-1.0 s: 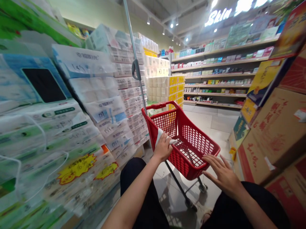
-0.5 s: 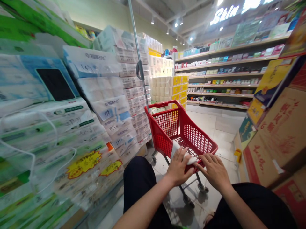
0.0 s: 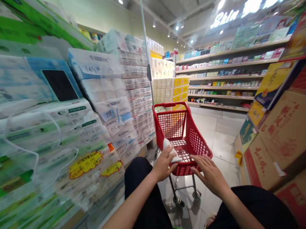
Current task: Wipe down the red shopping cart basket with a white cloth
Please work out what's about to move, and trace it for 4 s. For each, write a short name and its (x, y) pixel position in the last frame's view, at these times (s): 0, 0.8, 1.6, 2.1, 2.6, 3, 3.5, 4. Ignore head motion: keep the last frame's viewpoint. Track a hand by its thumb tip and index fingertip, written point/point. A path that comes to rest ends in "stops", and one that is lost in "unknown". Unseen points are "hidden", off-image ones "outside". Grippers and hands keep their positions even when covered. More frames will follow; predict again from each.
red shopping cart: (180, 139) (178, 139) (175, 138) (175, 140) (182, 136) (191, 139) (198, 140) (196, 140)
white cloth: (171, 151) (187, 165) (198, 157) (192, 145) (180, 156) (210, 136) (190, 158) (179, 170)
left hand: (177, 165)/(178, 157) (195, 175)/(192, 154) (185, 166)/(182, 165) (174, 162)/(172, 166) (175, 156)/(172, 147) (180, 160)/(174, 147) (179, 160)/(176, 144) (176, 169)/(177, 152)
right hand: (194, 169)/(193, 156) (200, 163)/(197, 151) (200, 159)/(194, 150) (193, 146)/(188, 144) (179, 160)/(174, 148) (211, 140)/(209, 131) (183, 163)/(181, 149) (179, 167)/(177, 150)

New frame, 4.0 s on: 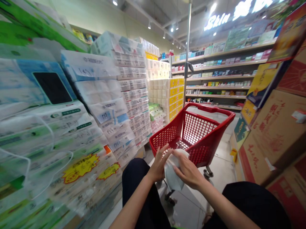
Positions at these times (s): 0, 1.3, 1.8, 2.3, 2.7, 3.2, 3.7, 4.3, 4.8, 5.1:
red shopping cart: (191, 139) (192, 138) (190, 142) (184, 136) (183, 137) (184, 136) (188, 137) (187, 142) (185, 138) (183, 139)
white cloth: (175, 169) (178, 164) (177, 170) (179, 156) (177, 158) (187, 163) (184, 143) (172, 136) (188, 152) (177, 142)
left hand: (173, 168)/(173, 151) (180, 163)/(178, 160) (179, 170)/(178, 163) (179, 155)/(178, 152) (175, 158)/(178, 153) (189, 162)/(190, 158) (185, 147)/(186, 141) (171, 139)/(174, 135) (193, 158)/(191, 151) (177, 144)/(180, 139)
right hand: (175, 166)/(173, 149) (193, 149)/(188, 143) (200, 151)/(193, 143) (187, 157)/(187, 156) (198, 157)/(201, 159) (196, 160)/(193, 160) (198, 157)/(200, 158) (200, 161)/(204, 162) (193, 161)/(193, 157) (209, 161)/(209, 153)

